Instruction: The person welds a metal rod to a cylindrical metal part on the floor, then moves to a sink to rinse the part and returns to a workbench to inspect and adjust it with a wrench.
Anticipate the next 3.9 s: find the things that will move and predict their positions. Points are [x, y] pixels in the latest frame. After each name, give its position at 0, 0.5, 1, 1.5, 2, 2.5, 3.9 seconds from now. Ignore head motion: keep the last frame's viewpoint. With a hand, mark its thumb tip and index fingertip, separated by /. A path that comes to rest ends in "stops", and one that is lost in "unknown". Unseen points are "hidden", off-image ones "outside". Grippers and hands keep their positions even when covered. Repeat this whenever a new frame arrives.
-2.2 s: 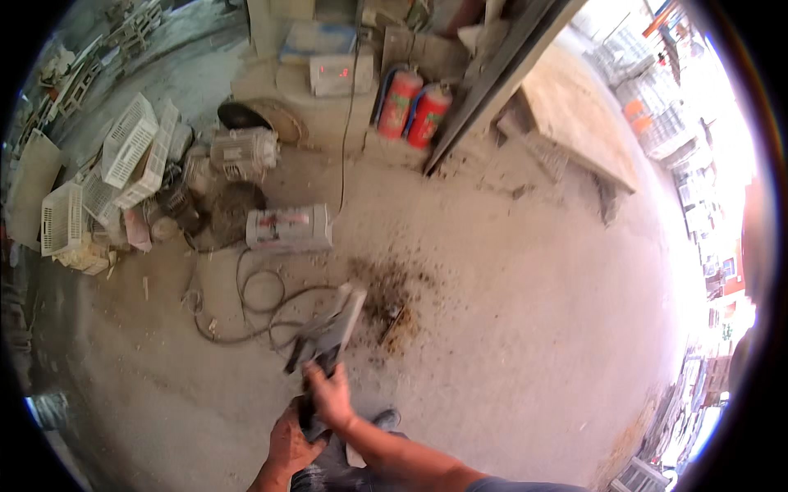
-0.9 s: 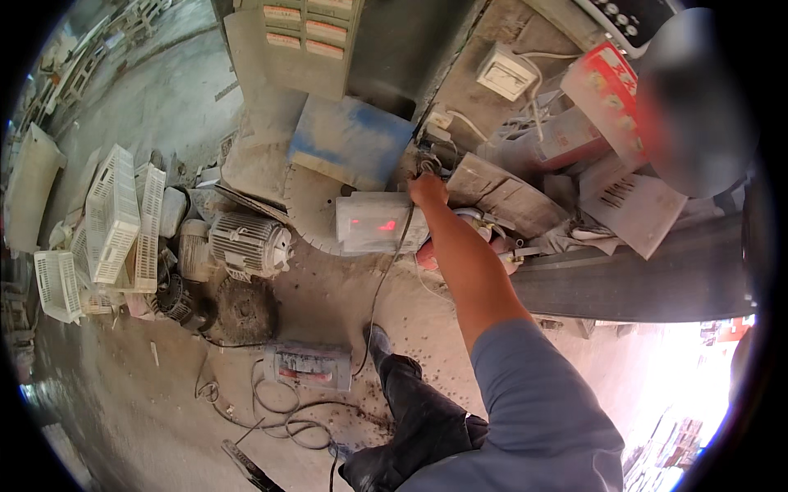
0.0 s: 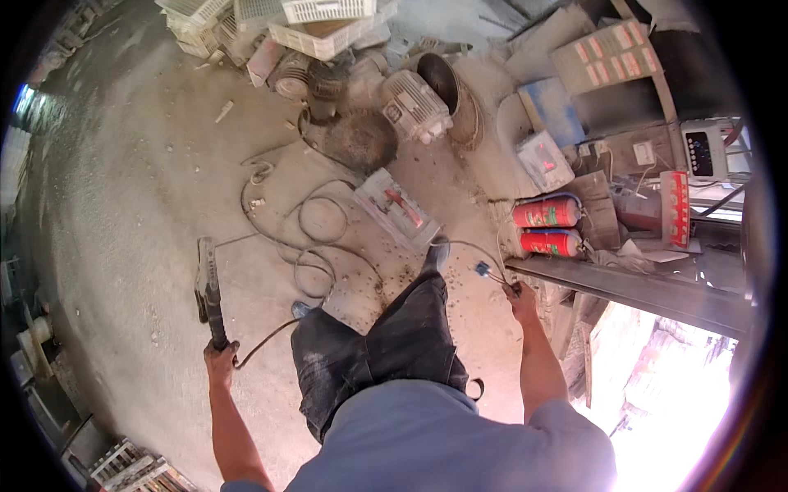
black welding electrode holder with cable: [211, 295] [117, 237] [232, 172] [263, 201] [285, 189] [286, 217] [263, 207]
black power cord with plug: [490, 273] [473, 234] [426, 269] [365, 298] [333, 290] [338, 269] [265, 231]
welding ground clamp with cable: [379, 290] [379, 290] [379, 290] [379, 290] [379, 290] [379, 290] [285, 209]
left hand: [237, 340]/[230, 344] [129, 294]/[123, 296] [211, 224]/[206, 221] [255, 228]/[249, 230] [284, 217]/[281, 220] [291, 222]/[290, 224] [242, 229]/[246, 232]
right hand: [503, 285]/[508, 288] [485, 246]/[489, 244] [427, 296]/[431, 290] [342, 293]/[346, 290] [318, 281]/[320, 284] [339, 260]/[331, 267] [249, 237]/[264, 242]

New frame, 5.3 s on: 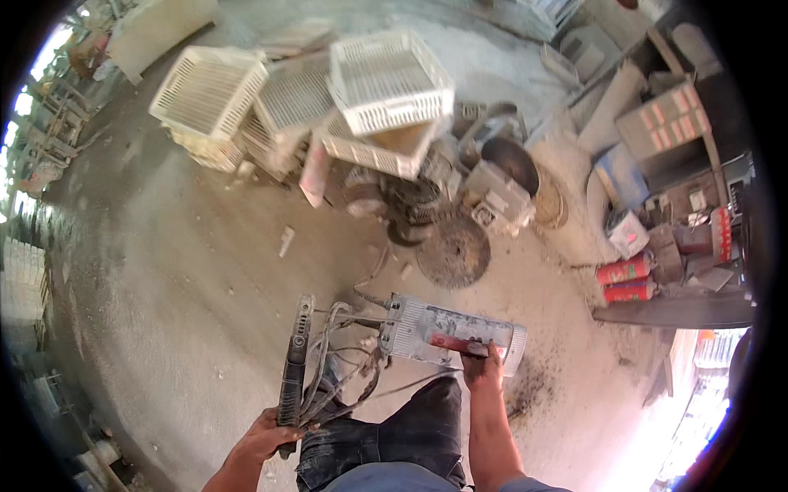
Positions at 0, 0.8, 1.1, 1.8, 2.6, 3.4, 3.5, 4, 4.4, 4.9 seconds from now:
black welding electrode holder with cable: [295, 367] [106, 216] [153, 214] [249, 92] hidden hidden hidden hidden hidden hidden
grey portable welder with red handle: [453, 337] [259, 102] [248, 105] [299, 73] hidden hidden hidden hidden hidden hidden
black power cord with plug: [342, 400] [136, 268] hidden hidden hidden hidden hidden hidden hidden hidden
welding ground clamp with cable: [330, 338] [144, 182] [199, 202] hidden hidden hidden hidden hidden hidden hidden
left hand: [300, 432]/[304, 416] [117, 300]/[124, 279] [156, 278]/[163, 263] [245, 115]/[249, 113] [293, 68]/[296, 79] [259, 171]/[257, 167] [253, 189]/[249, 184] [297, 245]/[281, 234] [466, 288]/[455, 281] [477, 295]/[471, 289]
right hand: [492, 339]/[486, 339] [309, 73]/[299, 77] [279, 80]/[276, 88] [304, 50]/[303, 56] [379, 165]/[395, 173] [192, 343]/[190, 344] [201, 343]/[198, 341] [335, 469]/[333, 467] [390, 440]/[382, 439] [471, 433]/[464, 435]

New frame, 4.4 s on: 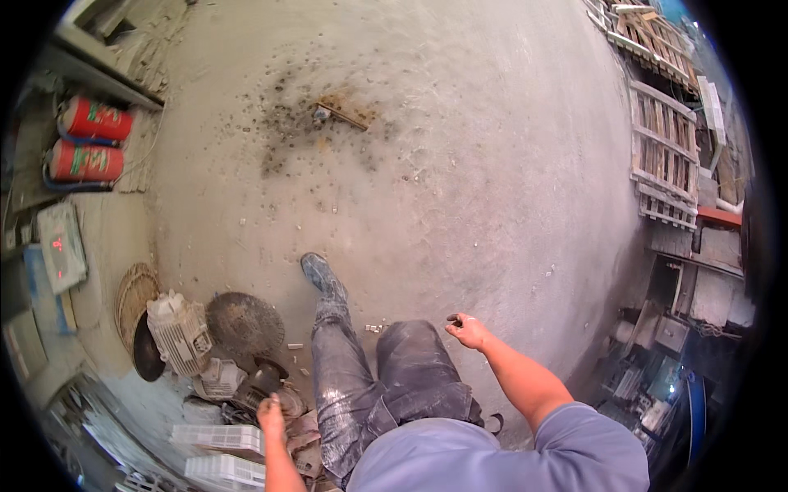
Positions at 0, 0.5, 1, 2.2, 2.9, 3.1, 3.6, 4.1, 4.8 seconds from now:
metal cylinder with slotted bar: [335, 114] [335, 114] [329, 118] [501, 262] [468, 472] [409, 485] [432, 436] [669, 322] [677, 347]
left hand: [275, 395]/[279, 403] [277, 418]/[280, 428] [321, 394]/[329, 406] [295, 335]/[281, 267] [221, 449]/[249, 314] [144, 362]/[206, 323] [174, 328]/[204, 327] [288, 280]/[289, 287] [498, 219]/[470, 221]
right hand: [446, 325]/[450, 317] [391, 178]/[398, 174] [357, 145]/[364, 141] [478, 331]/[518, 330] [470, 417]/[485, 408] [448, 425]/[467, 413] [448, 404]/[478, 386] [600, 368]/[615, 379] [652, 396]/[659, 399]

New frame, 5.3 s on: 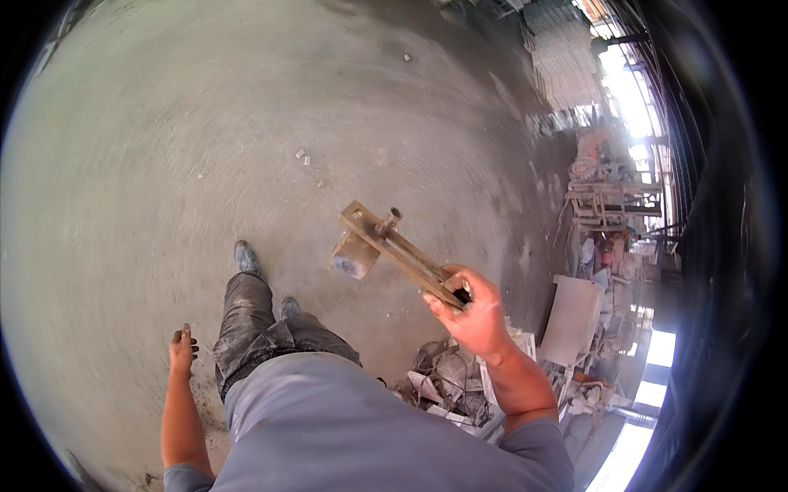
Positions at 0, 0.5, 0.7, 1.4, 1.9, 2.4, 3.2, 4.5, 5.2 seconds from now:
metal cylinder with slotted bar: [377, 244] [434, 226] [461, 228] [412, 39] outside outside outside outside outside
left hand: [186, 324]/[189, 332] [198, 270]/[196, 280] [210, 266]/[206, 275] [173, 247]/[171, 263] [205, 49]/[197, 62] [239, 87]/[232, 101] outside outside outside
right hand: [429, 294]/[450, 289] [481, 268]/[499, 264] [502, 260]/[517, 258] [451, 48]/[457, 50] outside outside outside outside outside

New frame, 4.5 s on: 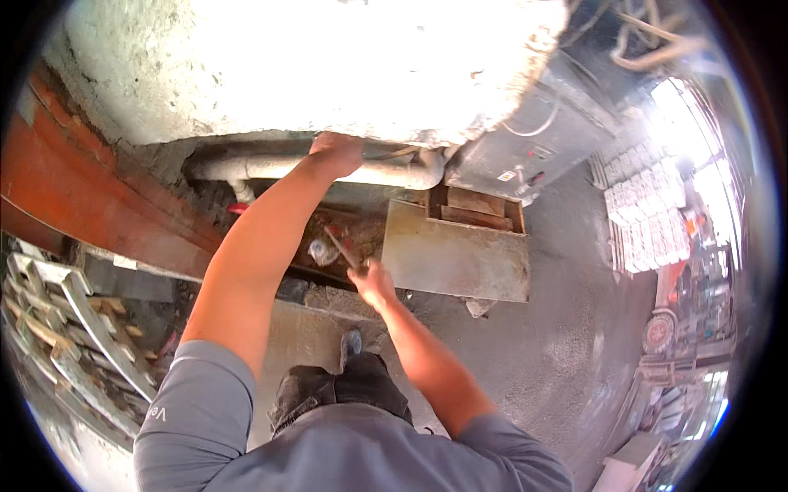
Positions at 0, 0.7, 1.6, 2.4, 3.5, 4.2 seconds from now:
metal cylinder with slotted bar: [335, 248] [325, 245] [326, 248] [329, 243] [335, 225] [320, 229]
left hand: [350, 155]/[349, 150] [308, 178]/[332, 154] [248, 273]/[253, 247] [273, 445]/[274, 448] [294, 450]/[295, 453] [244, 454]/[240, 452]
right hand: [348, 270]/[366, 263] [342, 255]/[353, 250] [330, 258]/[344, 255] [332, 258]/[347, 253] [343, 249]/[355, 246] [328, 248]/[338, 244]

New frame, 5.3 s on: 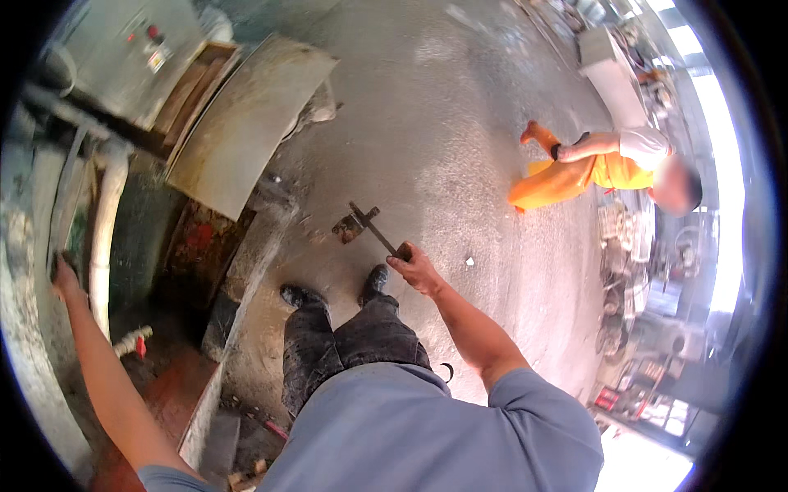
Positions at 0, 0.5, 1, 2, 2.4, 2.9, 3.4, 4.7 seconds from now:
metal cylinder with slotted bar: [359, 226] [469, 191] [500, 192] [520, 68] [512, 52] [505, 52] [513, 68] [523, 71]
left hand: [59, 251]/[66, 255] [265, 337]/[271, 341] [231, 311]/[234, 320] [522, 96]/[520, 81] [515, 76]/[505, 75] [505, 73]/[500, 76] [509, 88]/[507, 83] [511, 90]/[505, 78]
right hand: [389, 258]/[397, 259] [490, 239]/[487, 231] [501, 219]/[493, 216] [510, 86]/[512, 82] [494, 76]/[516, 73] [511, 101]/[504, 100] [530, 90]/[526, 88] [538, 93]/[531, 89]

